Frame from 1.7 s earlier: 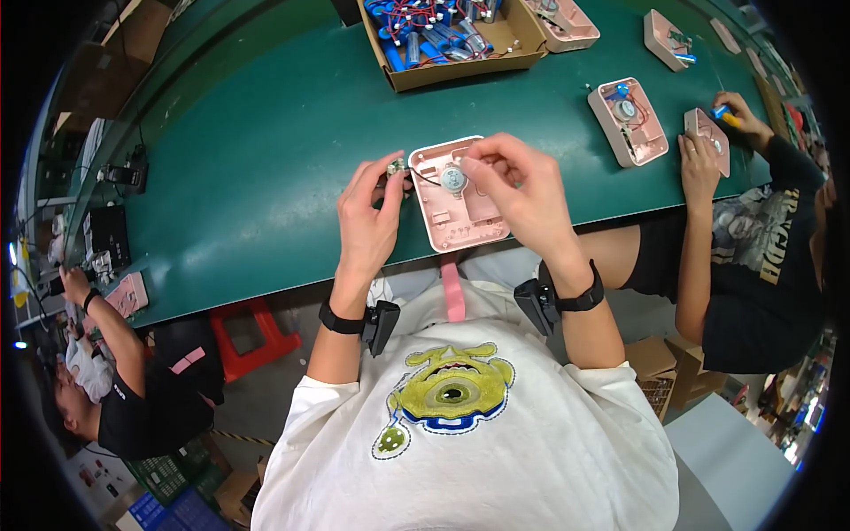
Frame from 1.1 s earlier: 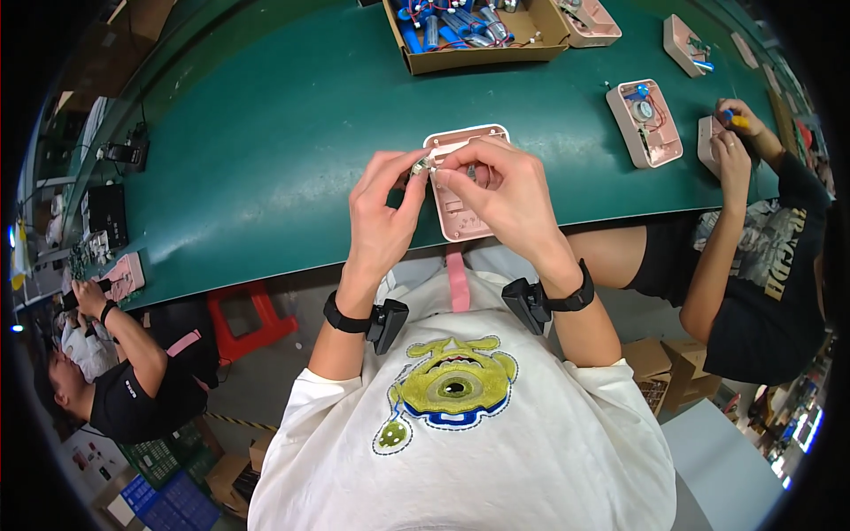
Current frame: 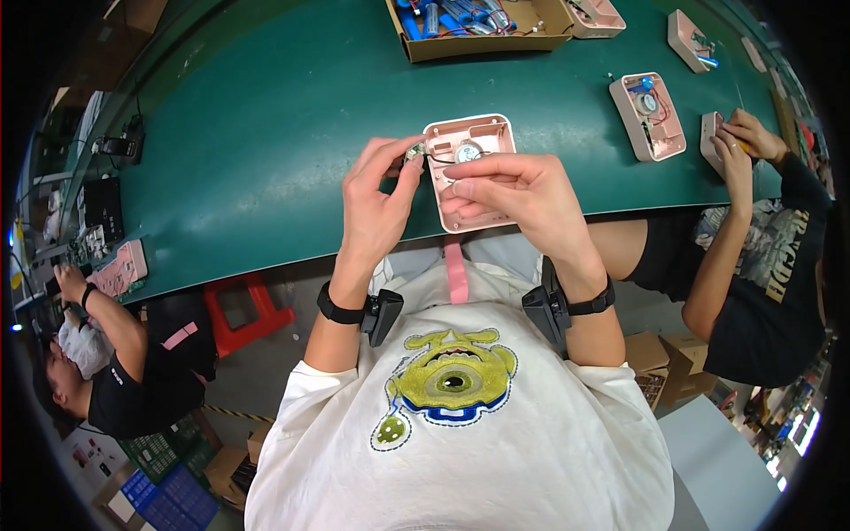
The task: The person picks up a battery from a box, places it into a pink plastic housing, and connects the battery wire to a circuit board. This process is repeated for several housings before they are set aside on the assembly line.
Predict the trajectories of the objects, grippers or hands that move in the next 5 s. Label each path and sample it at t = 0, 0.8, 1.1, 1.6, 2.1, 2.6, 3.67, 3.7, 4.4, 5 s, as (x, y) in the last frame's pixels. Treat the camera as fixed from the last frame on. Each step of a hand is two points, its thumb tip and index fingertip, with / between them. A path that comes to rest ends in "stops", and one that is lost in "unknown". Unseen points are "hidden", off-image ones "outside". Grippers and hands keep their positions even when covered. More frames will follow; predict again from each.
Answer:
blue battery with wire: hidden hidden hidden hidden hidden hidden (520, 14) (518, 12) (500, 53) (443, 142)
small green circuit board: (414, 153) (425, 157) (428, 160) (435, 165) (415, 156) (418, 162) (418, 164) (418, 164) (414, 165) (422, 168)
left hand: (416, 161)/(421, 139) (423, 167)/(426, 143) (425, 170)/(426, 145) (431, 179)/(434, 151) (420, 160)/(421, 138) (417, 166)/(421, 149) (421, 166)/(426, 151) (421, 166)/(426, 151) (419, 169)/(425, 154) (429, 174)/(426, 158)
right hand: (462, 185)/(449, 176) (451, 161)/(456, 150) (444, 163)/(450, 155) (452, 166)/(455, 163) (517, 119)/(520, 105) (546, 28)/(545, 29) outside outside outside (460, 103)/(433, 83)

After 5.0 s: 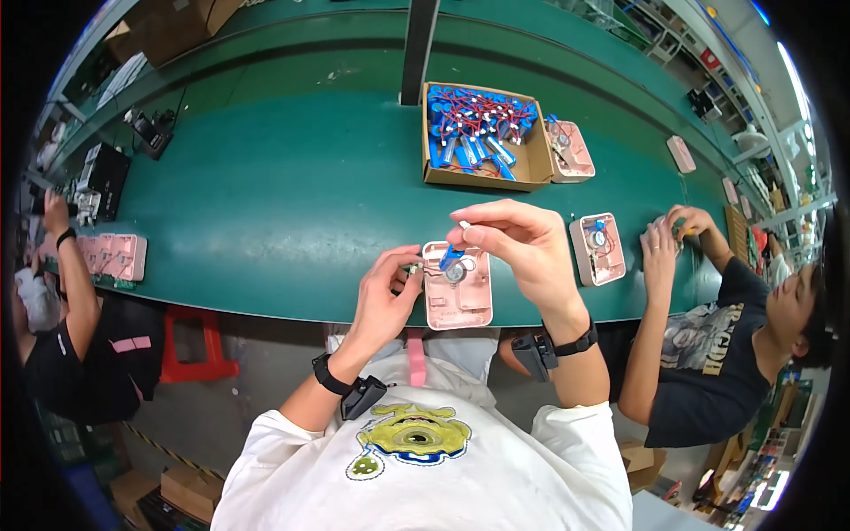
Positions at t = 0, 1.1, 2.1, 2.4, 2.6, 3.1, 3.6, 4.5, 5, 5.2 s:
pink housing with speaker: (457, 284) (457, 284) (457, 284) (457, 284) (452, 279) (457, 262) (532, 265) (595, 218) (591, 227) (591, 227)
blue battery with wire: (452, 258) hidden (444, 254) (444, 254) (443, 250) (450, 245) (515, 243) (590, 200) (582, 201) (582, 201)
small green circuit board: (413, 269) (429, 272) (430, 270) (428, 263) (440, 305) hidden hidden hidden hidden hidden
left hand: (418, 276)/(418, 262) (423, 279)/(435, 258) (422, 281)/(434, 262) (431, 279)/(433, 260) (438, 291)/(435, 278) (442, 304)/(442, 289) (429, 297)/(439, 285) (374, 285)/(380, 276) (254, 266)/(253, 255) (157, 259)/(147, 253)
right hand: (471, 234)/(456, 215) (443, 281)/(442, 262) (447, 279)/(456, 260) (457, 326)/(497, 265) (432, 328)/(481, 265) (439, 315)/(480, 261) (510, 300)/(540, 269) (586, 241)/(608, 230) (478, 295)/(492, 281) (448, 303)/(460, 282)

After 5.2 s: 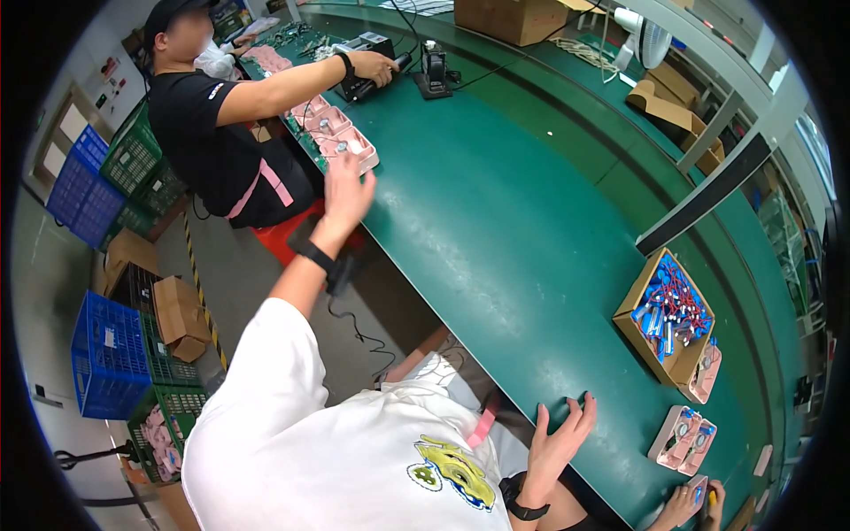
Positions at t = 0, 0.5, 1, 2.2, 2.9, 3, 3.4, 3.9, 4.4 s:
pink housing with speaker: (353, 153) (355, 155) (363, 156) (380, 163) (380, 163) (380, 163) (379, 170) (476, 279) (571, 382)
pink housing with speaker: (328, 126) (331, 126) (335, 130) (344, 128) (354, 137) (358, 137) (355, 137) (429, 214) (554, 301)
small green circuit board: hidden hidden hidden (362, 179) (362, 179) (362, 179) (357, 186) (452, 308) (539, 392)
left hand: (371, 172)/(368, 159) (362, 181)/(354, 133) (369, 186)/(358, 133) (350, 151)/(352, 134) (358, 144)/(355, 144) (359, 148)/(356, 148) (359, 143)/(356, 143) (438, 233)/(429, 227) (563, 344)/(561, 339)

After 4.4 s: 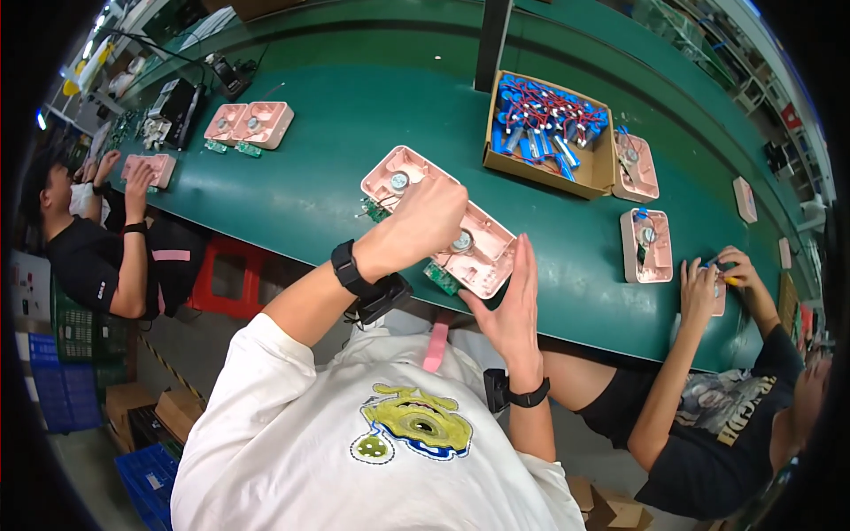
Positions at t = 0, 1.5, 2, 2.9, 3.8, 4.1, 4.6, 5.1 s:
pink housing with speaker: (475, 250) (492, 254) (488, 256) (510, 281) stops
pink housing with speaker: (404, 185) (428, 193) stops
pink housing with speaker: (264, 123) (272, 130) (354, 155) stops
pink housing with speaker: (228, 123) (237, 117) (318, 107) (323, 116) stops
small green circuit board: (441, 277) (459, 286) (455, 284) (460, 270) (473, 261) stops
small green circuit board: (376, 210) (402, 226) stops
left hand: (443, 218)/(439, 215) (244, 130)/(238, 133) (325, 132)/(318, 133) (437, 282)/(440, 263) (473, 269)/(473, 253) (468, 273)/(470, 257) (472, 270)/(476, 253) (473, 272)/(479, 254)
right hand: (467, 295)/(525, 238) (491, 290)/(539, 248) (478, 302)/(535, 250) (476, 255)/(483, 242) (506, 278)/(510, 271) (561, 260)/(568, 254) (498, 267)/(500, 268) (493, 268)/(495, 270)

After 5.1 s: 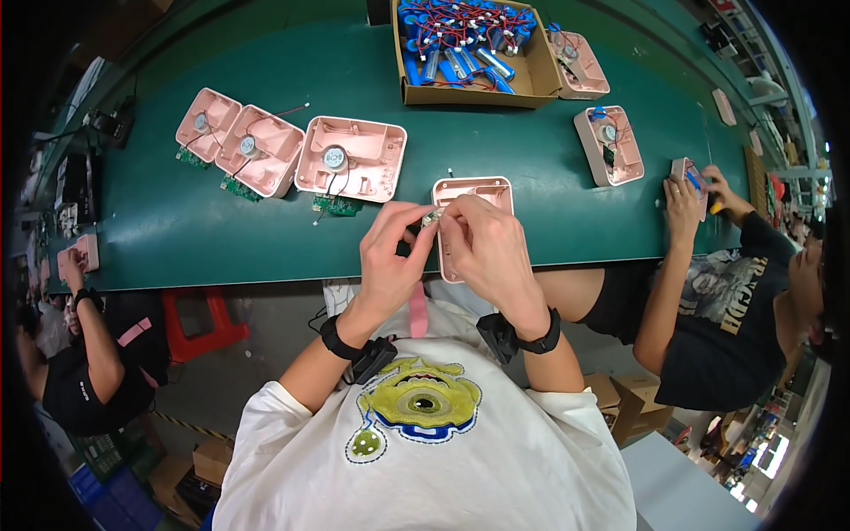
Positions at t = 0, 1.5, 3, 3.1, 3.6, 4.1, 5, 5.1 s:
blue battery with wire: (498, 81) (493, 78) (471, 184) (472, 187) (478, 193) (478, 193) (470, 195) (464, 197)
small green circuit board: (430, 219) (422, 217) (435, 217) (436, 217) (437, 218) (443, 220) (462, 259) (506, 232)
left hand: (430, 227)/(430, 206) (428, 226)/(422, 202) (431, 224)/(431, 207) (434, 224)/(434, 207) (433, 230)/(437, 211) (437, 234)/(440, 213) (451, 255)/(456, 234) (449, 256)/(457, 244)
right hand: (452, 218)/(454, 218) (507, 87)/(507, 79) (491, 164)/(480, 163) (490, 185)/(481, 183) (460, 233)/(463, 227) (457, 232)/(462, 230) (449, 277)/(505, 196) (456, 260)/(506, 186)

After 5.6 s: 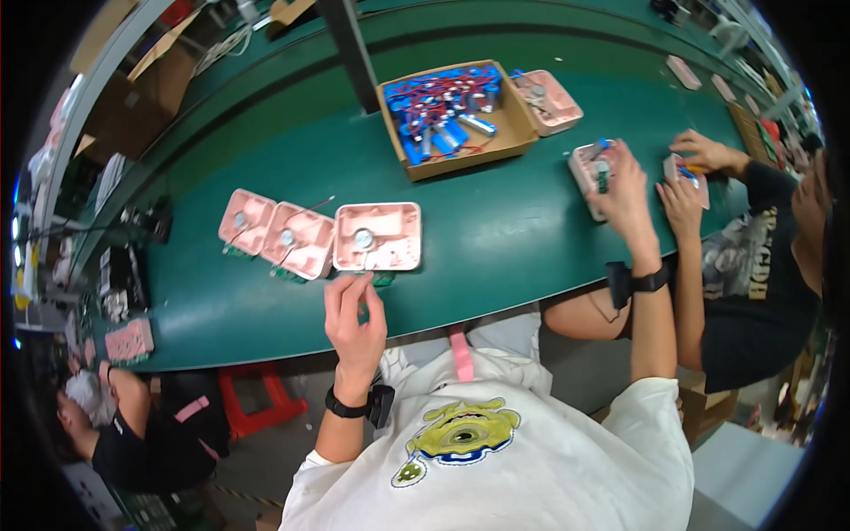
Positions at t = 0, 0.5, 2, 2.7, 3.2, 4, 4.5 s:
pink housing with speaker: (377, 236) (400, 241) (469, 274) stops
small green circuit board: (380, 279) (388, 281) (420, 258) (423, 260) (429, 264) (432, 268) (422, 265)
left hand: (374, 289)/(371, 277) (383, 285)/(383, 264) (426, 265)/(419, 253) (428, 268)/(420, 256) (430, 269)/(425, 256) (431, 274)/(428, 261) (426, 275)/(421, 259)
right hand: (592, 192)/(616, 141) (420, 280)/(402, 258) (502, 207)/(479, 200) (454, 254)/(454, 251) (446, 263)/(447, 256) (447, 262)/(447, 261) (483, 154)/(484, 155)

